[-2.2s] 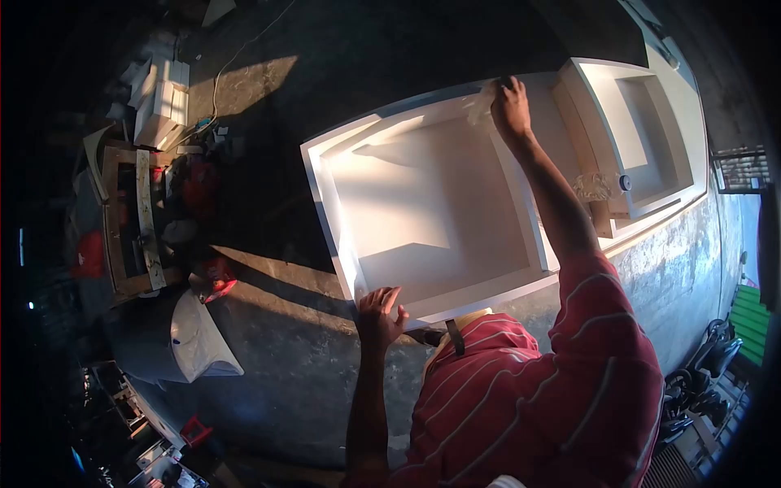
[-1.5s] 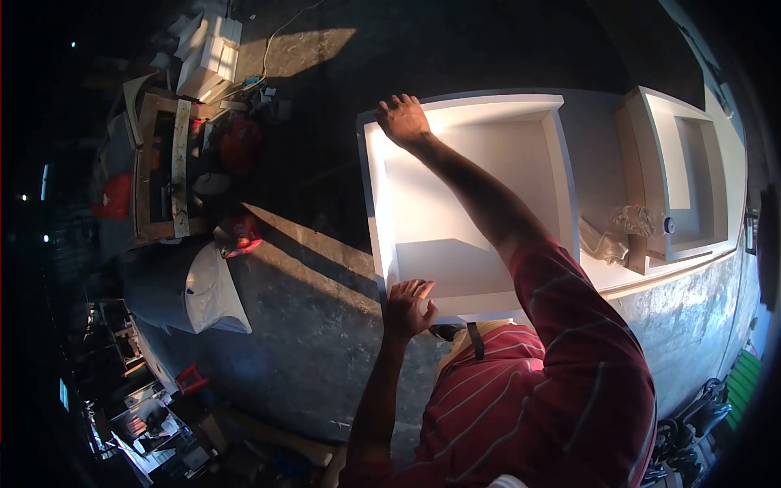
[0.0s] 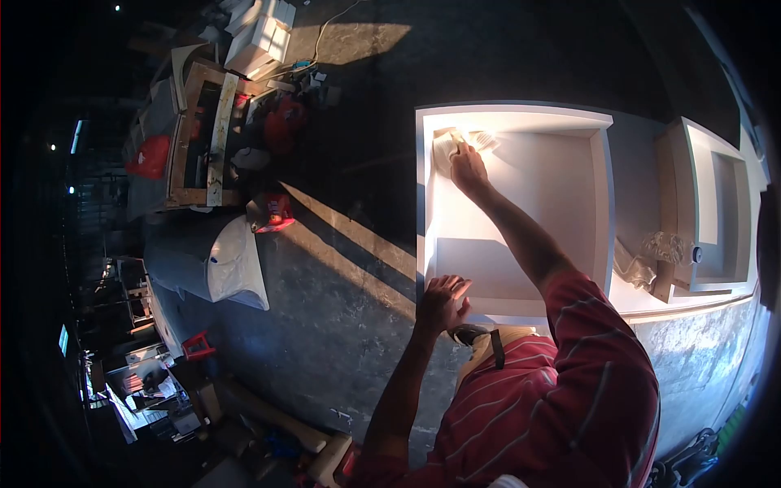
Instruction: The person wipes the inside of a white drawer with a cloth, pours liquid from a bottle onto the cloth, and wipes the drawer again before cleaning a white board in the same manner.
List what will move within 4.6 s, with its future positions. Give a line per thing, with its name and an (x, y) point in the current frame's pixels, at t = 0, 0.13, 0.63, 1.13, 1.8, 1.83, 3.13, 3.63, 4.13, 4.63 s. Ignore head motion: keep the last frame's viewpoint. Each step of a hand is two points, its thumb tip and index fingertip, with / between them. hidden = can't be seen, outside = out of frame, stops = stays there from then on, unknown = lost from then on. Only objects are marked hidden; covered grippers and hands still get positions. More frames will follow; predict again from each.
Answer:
small cream rag: (459, 146) (465, 145) (432, 136) (491, 96) (535, 263) (535, 276) (731, 372) (756, 305) (737, 286) (737, 286)
left hand: (464, 296)/(469, 277) (465, 297)/(469, 277) (463, 297)/(472, 280) (463, 296)/(469, 280) (483, 291)/(487, 274) (483, 301)/(486, 284) (599, 344)/(596, 342) (592, 329)/(587, 329) (593, 437)/(591, 437) (552, 425)/(551, 422)
right hand: (456, 153)/(454, 142) (454, 152)/(457, 136) (430, 119)/(427, 116) (493, 105)/(492, 84) (554, 273)/(559, 259) (559, 288)/(564, 274) (732, 371)/(737, 368) unknown

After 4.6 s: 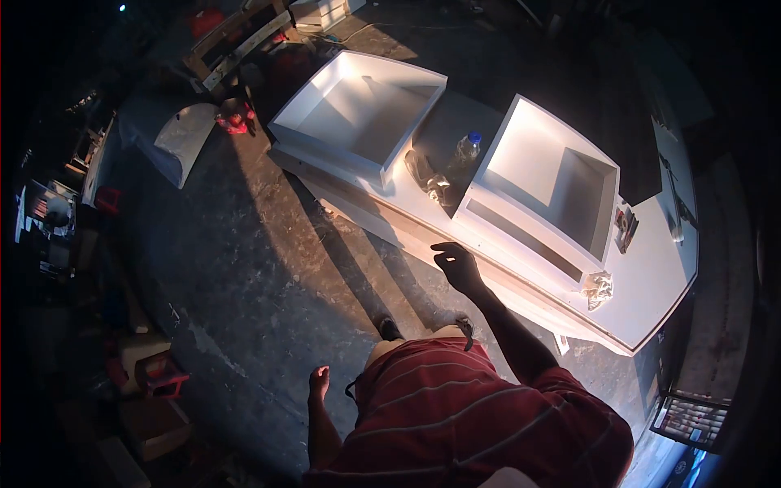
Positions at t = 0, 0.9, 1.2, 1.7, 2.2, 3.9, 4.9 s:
larger white cloth: (427, 177) (405, 103) (355, 91) (302, 110) (271, 90) (154, 185) (189, 211)
left hand: (327, 365)/(328, 364) (276, 258)/(279, 260) (280, 176)/(284, 175) (299, 104)/(303, 97) (265, 80)/(265, 83) (156, 182)/(153, 170) (181, 201)/(181, 201)
right hand: (437, 255)/(435, 244) (410, 92)/(416, 90) (367, 70)/(369, 78) (306, 88)/(308, 88) (315, 103)/(321, 94) (181, 165)/(171, 167) (247, 108)/(238, 121)

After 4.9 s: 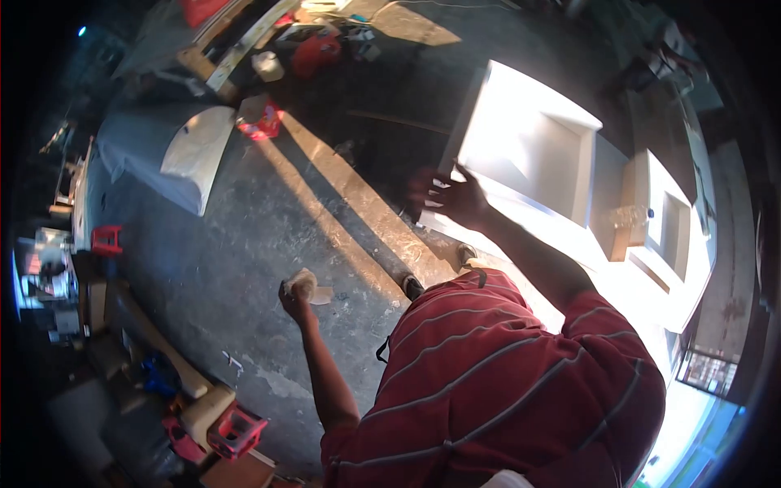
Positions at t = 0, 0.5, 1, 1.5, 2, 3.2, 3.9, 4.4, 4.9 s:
larger white cloth: (306, 288) (357, 188) (523, 161) (525, 137) (516, 141) (521, 151) (519, 156) (520, 144) (527, 152)
clear plastic bottle with blue cap: (631, 217) (631, 217) (626, 221) (625, 178) (563, 172) (564, 174) (564, 178) stops
left hand: (293, 280)/(284, 276) (350, 192)/(343, 180) (520, 149)/(514, 139) (517, 134)/(514, 124) (501, 124)/(503, 122) (510, 136)/(514, 138) (507, 139)/(512, 143) (503, 135)/(511, 135) (513, 138)/(519, 139)
right hand: (457, 157)/(424, 169) (616, 227)/(631, 240) (619, 212)/(637, 223) (616, 180)/(625, 171) (551, 175)/(555, 149) (550, 173)/(554, 159) (549, 176)/(554, 160) (552, 179)/(557, 156) (549, 179)/(553, 164)

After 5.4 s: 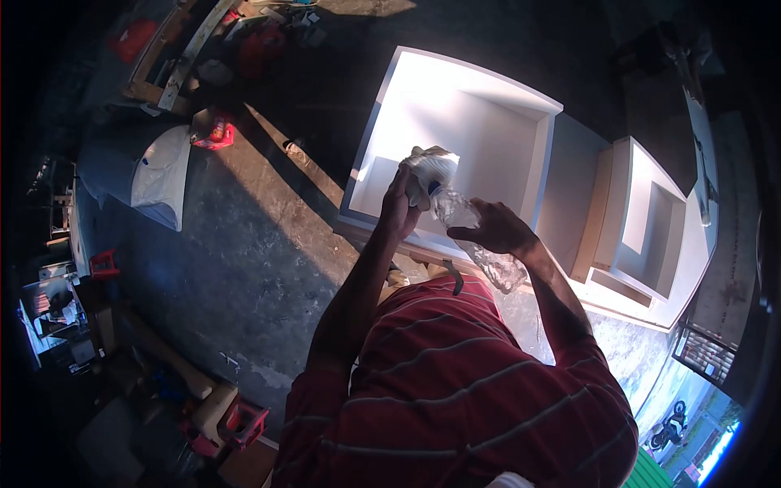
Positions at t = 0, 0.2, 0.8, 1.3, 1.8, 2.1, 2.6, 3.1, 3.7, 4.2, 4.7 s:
larger white cloth: (428, 171) (431, 169) (446, 164) (441, 170) (464, 165) (509, 175) (508, 154) (423, 159) (488, 122) (415, 88) (404, 94)
clear plastic bottle with blue cap: (476, 234) (477, 231) (540, 220) (588, 229) stops
left hand: (402, 161)/(422, 154) (405, 158)/(425, 153) (416, 149)/(435, 143) (417, 156)/(431, 149) (447, 152)/(466, 147) (482, 169)/(496, 158) (393, 183)/(388, 161) (364, 161)/(357, 146) stops
right hand: (449, 230)/(468, 204) (455, 228)/(473, 199) (527, 221)/(551, 200) (579, 222)/(600, 228) (574, 246)/(591, 251) (513, 208)/(503, 184) (518, 155)/(511, 149) (432, 175)/(422, 163) (468, 146)/(465, 133) (408, 101)/(406, 89) (402, 97)/(402, 88)

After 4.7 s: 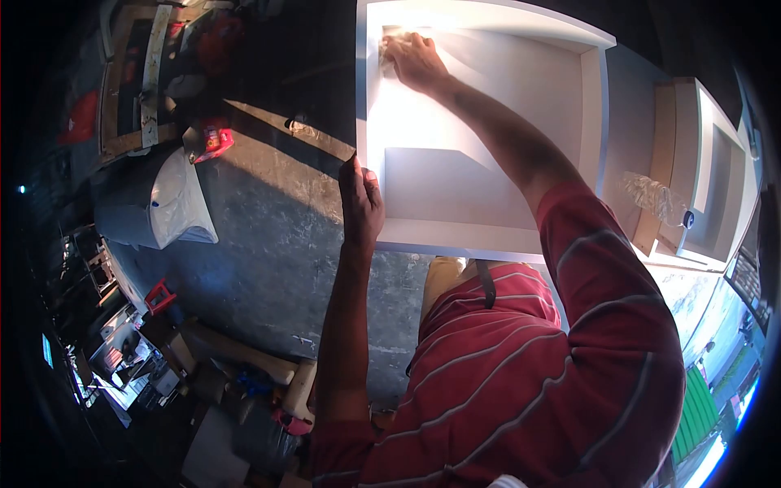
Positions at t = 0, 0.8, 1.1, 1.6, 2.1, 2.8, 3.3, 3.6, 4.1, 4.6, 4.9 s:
larger white cloth: (395, 51) (396, 194) (395, 82) (445, 126) (429, 195) (502, 201) (427, 97) (419, 97) (557, 55) (559, 59) (545, 67)
right hand: (393, 57)/(389, 44) (397, 192)/(389, 185) (400, 98)/(389, 93) (450, 154)/(432, 141) (445, 203)/(428, 204) (518, 216)/(502, 226) (429, 127)/(413, 114) (423, 121)/(407, 109) (538, 57)/(543, 37) (541, 69)/(548, 49) (529, 83)/(529, 60)

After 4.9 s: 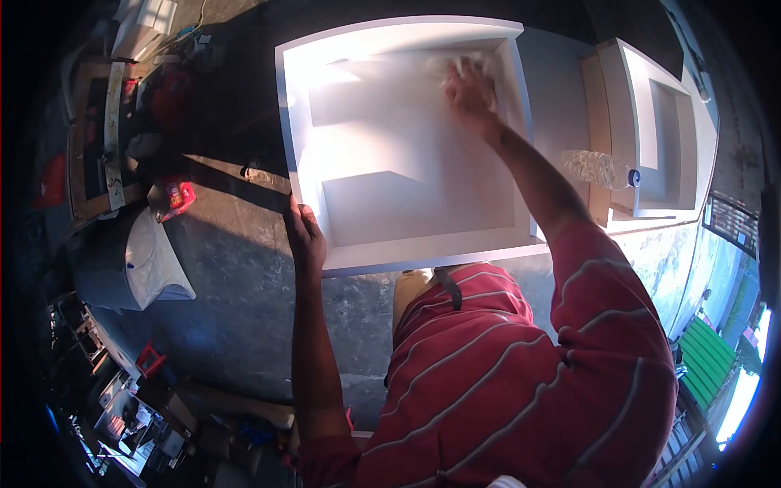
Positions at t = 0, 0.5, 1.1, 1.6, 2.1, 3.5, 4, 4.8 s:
larger white cloth: (461, 72) (454, 78) (470, 68) (482, 67) (446, 63) (453, 70) (404, 91) (387, 73)
left hand: (307, 205)/(291, 191) (306, 205)/(293, 193) (304, 207)/(291, 194) (301, 153)/(286, 145) (298, 154)/(279, 147) stops
right hand: (448, 91)/(445, 69) (444, 88)/(443, 68) (472, 73)/(471, 54) (469, 66)/(472, 53) (453, 68)/(464, 50) (458, 69)/(464, 53) (417, 95)/(420, 75) (393, 79)/(397, 60)

